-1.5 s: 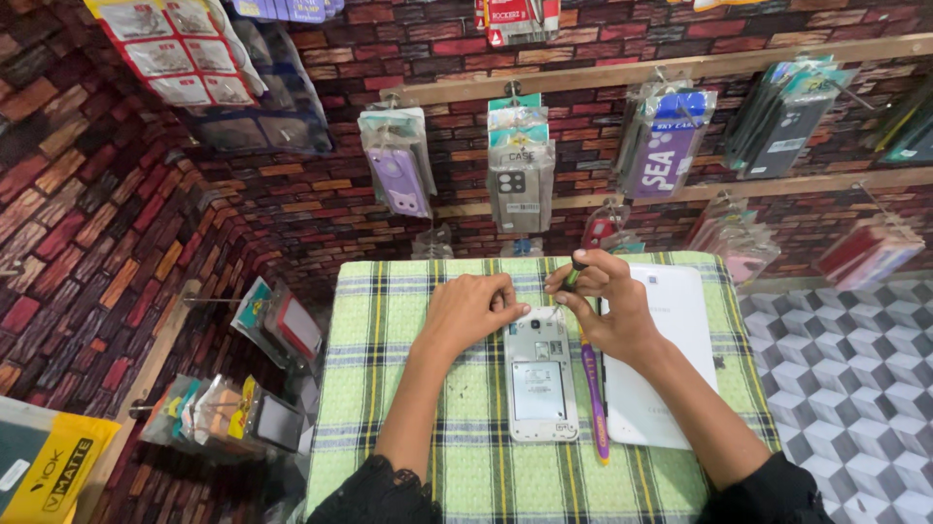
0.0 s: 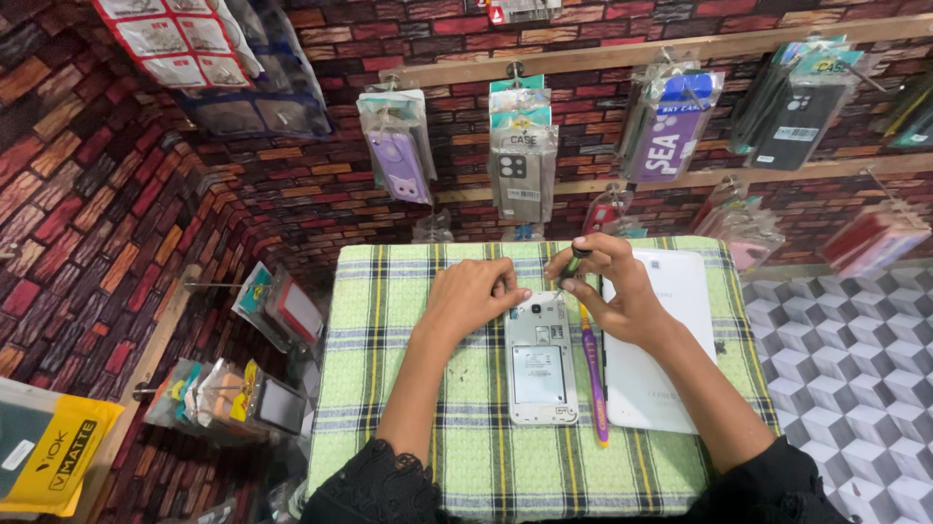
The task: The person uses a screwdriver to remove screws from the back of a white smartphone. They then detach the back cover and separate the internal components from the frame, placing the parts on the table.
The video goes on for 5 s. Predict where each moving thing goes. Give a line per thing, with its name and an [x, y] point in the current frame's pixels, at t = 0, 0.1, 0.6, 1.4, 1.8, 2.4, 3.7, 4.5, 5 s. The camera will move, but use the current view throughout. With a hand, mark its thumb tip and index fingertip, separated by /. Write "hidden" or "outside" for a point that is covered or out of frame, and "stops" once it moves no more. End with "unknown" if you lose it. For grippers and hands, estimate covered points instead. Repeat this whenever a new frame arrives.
green and black screwdriver: [570, 269] [571, 263] [563, 246] [564, 258] [563, 269] [567, 262] [546, 411] [594, 507] outside
white smartphone with open back: [541, 358] [542, 354] [539, 344] [539, 350] [539, 355] [542, 351] [529, 432] [531, 428] [528, 436]
left hand: [530, 298]/[505, 297] [531, 294]/[507, 293] [529, 286]/[505, 285] [528, 289]/[505, 288] [529, 293]/[505, 294] [531, 289]/[506, 287] [504, 318]/[493, 317] outside/[523, 478] [537, 510]/[526, 468]
right hand: [567, 284]/[575, 244] [567, 281]/[575, 240] [562, 270]/[568, 227] [562, 278]/[570, 236] [562, 284]/[568, 243] [566, 279]/[571, 236] [545, 355]/[576, 320] [595, 396]/[592, 369] [571, 519]/[546, 471]

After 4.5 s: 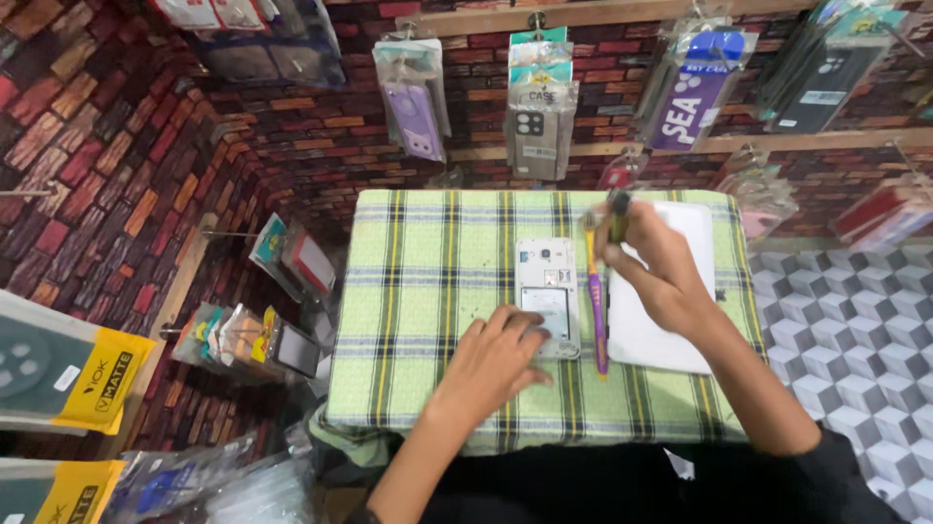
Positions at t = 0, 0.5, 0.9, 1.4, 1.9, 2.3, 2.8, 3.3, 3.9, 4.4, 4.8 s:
green and black screwdriver: [615, 230] [573, 396] [573, 396] [573, 396] [598, 390] [648, 332] [611, 377] [617, 383] [636, 373] [550, 302] [612, 254]
white smartphone with open back: [548, 297] [546, 301] [544, 300] [541, 310] [542, 317] [542, 321] [544, 329] [546, 330] [549, 330] [550, 335] [556, 329]
left hand: [548, 379]/[540, 335] [551, 358]/[544, 324] [529, 348]/[543, 324] [524, 363]/[539, 339] [526, 378]/[537, 352] [534, 386]/[540, 357] [533, 400]/[539, 366] [538, 397]/[542, 371] [543, 404]/[544, 372] [533, 369]/[524, 351] [535, 366]/[531, 350]
right hand: [607, 255]/[606, 229] [579, 366]/[561, 326] [577, 351]/[566, 323] [575, 365]/[561, 341] [602, 372]/[596, 332] [609, 311]/[675, 275] [594, 358]/[644, 331] [593, 352]/[653, 347] [602, 343]/[670, 338] [546, 286]/[574, 271] [594, 255]/[645, 228]

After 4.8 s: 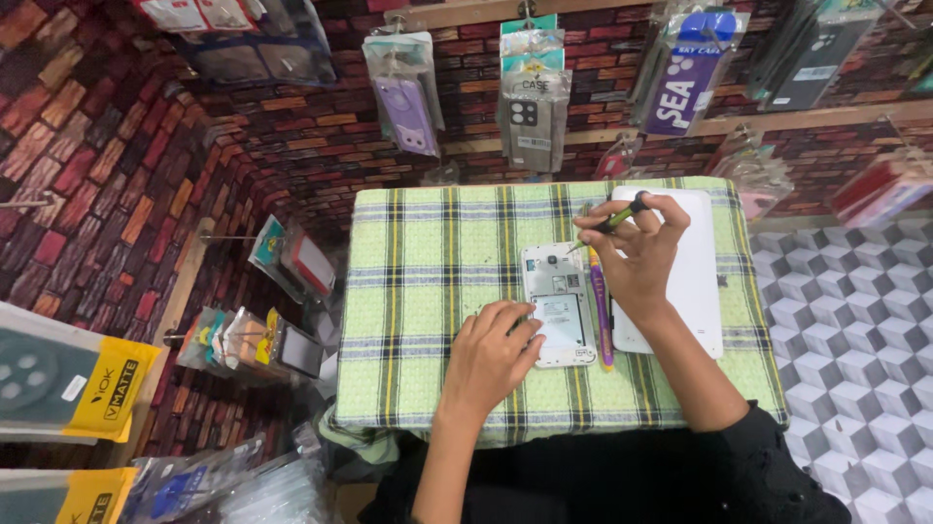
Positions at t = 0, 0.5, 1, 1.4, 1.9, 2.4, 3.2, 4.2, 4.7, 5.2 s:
green and black screwdriver: [609, 221] [610, 223] [604, 227] [600, 229] [596, 223] [589, 236] [592, 295] [587, 300] [590, 306] [581, 313]
white smartphone with open back: [558, 304] [563, 304] [561, 306] [561, 305] [562, 305] [553, 316] [548, 325] [547, 326] [545, 328] [541, 337]
left hand: [540, 341]/[535, 325] [542, 341]/[539, 324] [541, 343]/[536, 327] [540, 343]/[535, 327] [539, 341]/[536, 325] [532, 353]/[529, 337] [528, 361]/[525, 346] [527, 359]/[524, 345] [524, 361]/[521, 348] [519, 368]/[516, 354]
right hand: [592, 230]/[640, 200] [589, 229]/[634, 202] [588, 231]/[625, 207] [585, 235]/[620, 210] [590, 230]/[613, 198] [588, 240]/[612, 210] [581, 307]/[611, 261] [579, 308]/[600, 267] [598, 308]/[613, 282] [581, 313]/[600, 283]

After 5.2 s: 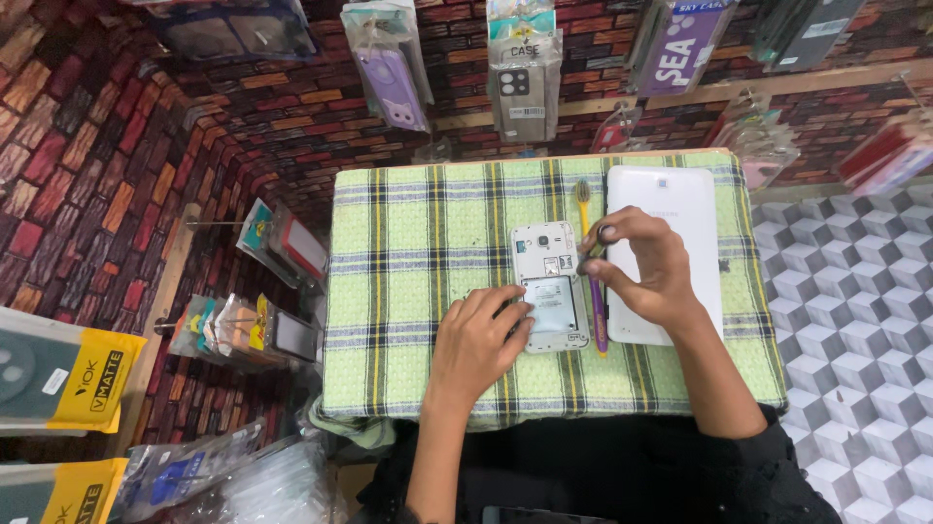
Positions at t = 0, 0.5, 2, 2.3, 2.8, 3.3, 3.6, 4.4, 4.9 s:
green and black screwdriver: [592, 253] [593, 257] [558, 263] [584, 306] [585, 327] [566, 317] [558, 315] [557, 305] [558, 299]
white smartphone with open back: [550, 287] [546, 289] [526, 279] stops
left hand: [526, 323]/[523, 309] [523, 325]/[521, 311] [450, 284]/[455, 281] [453, 285]/[455, 281] [458, 283]/[459, 281] [462, 280]/[463, 276] [463, 278]/[464, 274] [466, 269]/[465, 266] [467, 266]/[466, 263]
right hand: [589, 265]/[608, 232] [587, 267]/[615, 233] [556, 270]/[584, 228] [588, 314]/[621, 277] [593, 337]/[637, 309] [583, 328]/[611, 296] [569, 327]/[588, 292] [587, 310]/[603, 289] [585, 298]/[611, 274]

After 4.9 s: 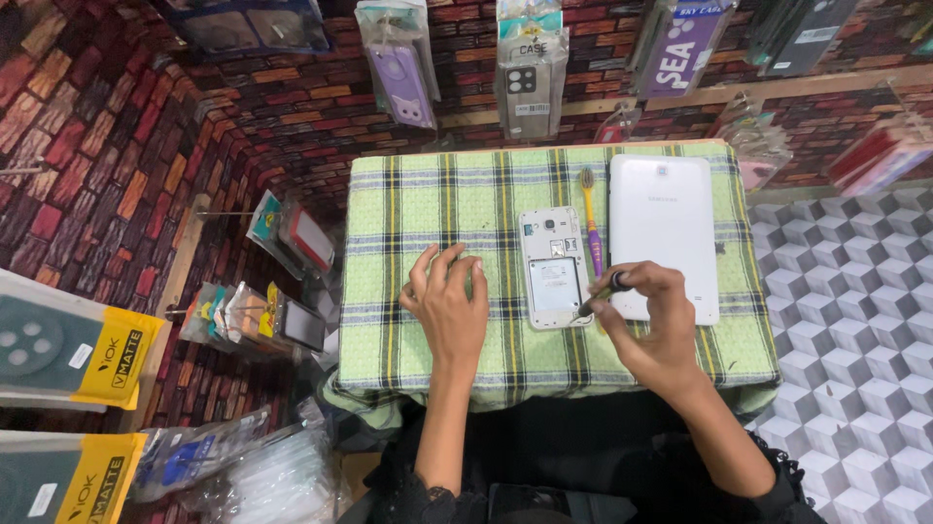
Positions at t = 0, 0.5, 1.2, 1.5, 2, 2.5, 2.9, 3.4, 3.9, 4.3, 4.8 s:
green and black screwdriver: [596, 300] [595, 289] [629, 271] [684, 287] [603, 306] stops
white smartphone with open back: [554, 269] [554, 269] [555, 251] [551, 247] [548, 245] [553, 239] [554, 244] [555, 250] [555, 247] [542, 240] [551, 234]
left hand: [477, 268]/[476, 265] [475, 263]/[474, 261] [561, 310]/[561, 293] [489, 271]/[490, 266] [534, 314]/[522, 268] [541, 290]/[543, 266] [543, 295]/[547, 273] [548, 301]/[550, 279] [552, 304]/[548, 280] [531, 299]/[530, 273] [544, 291]/[539, 264]
right hand: [597, 300]/[626, 276] [586, 303]/[614, 266] [605, 280]/[666, 245] [636, 291]/[674, 246] [572, 303]/[564, 279] [579, 289]/[568, 262] [590, 303]/[568, 272] [593, 308]/[575, 279] [579, 308]/[581, 278] [592, 304]/[583, 284] [591, 306]/[579, 286]

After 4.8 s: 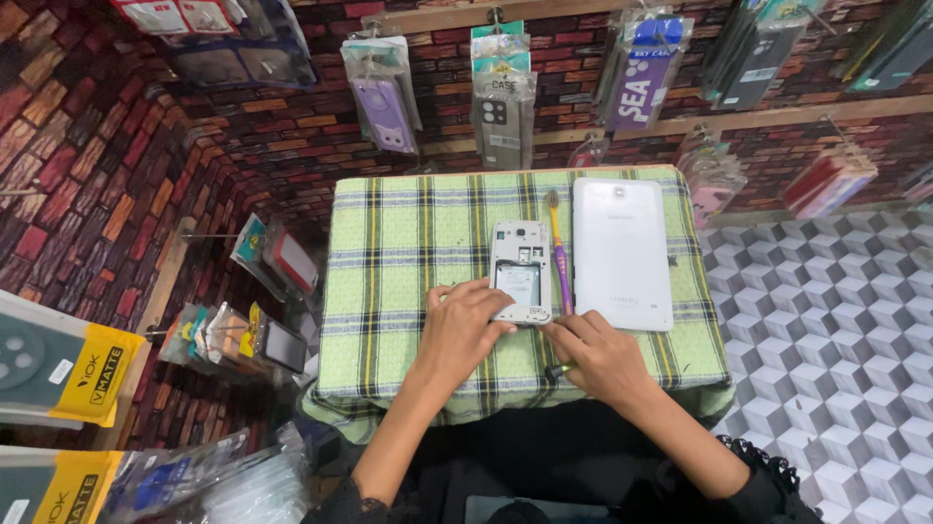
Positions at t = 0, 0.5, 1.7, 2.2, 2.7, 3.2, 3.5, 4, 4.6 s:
green and black screwdriver: [563, 368] [562, 360] [584, 196] [586, 209] [580, 216] [582, 212] [579, 214] [589, 212] [592, 216]
white smartphone with open back: [520, 272] [521, 272] [539, 298] [538, 305] [541, 307] [542, 305] [542, 304] [548, 305] [551, 305]
left hand: [513, 329]/[509, 303] [512, 328]/[511, 304] [525, 350]/[538, 328] [528, 359]/[534, 335] [538, 365]/[537, 339] [538, 362]/[539, 336] [537, 363]/[540, 337] [547, 369]/[548, 341] [548, 370]/[547, 341]
right hand: [560, 342]/[548, 324] [558, 342]/[549, 327] [569, 207]/[600, 159] [574, 220]/[609, 181] [566, 227]/[598, 191] [581, 219]/[602, 187] [565, 230]/[593, 192] [590, 221]/[610, 185] [593, 223]/[623, 190]

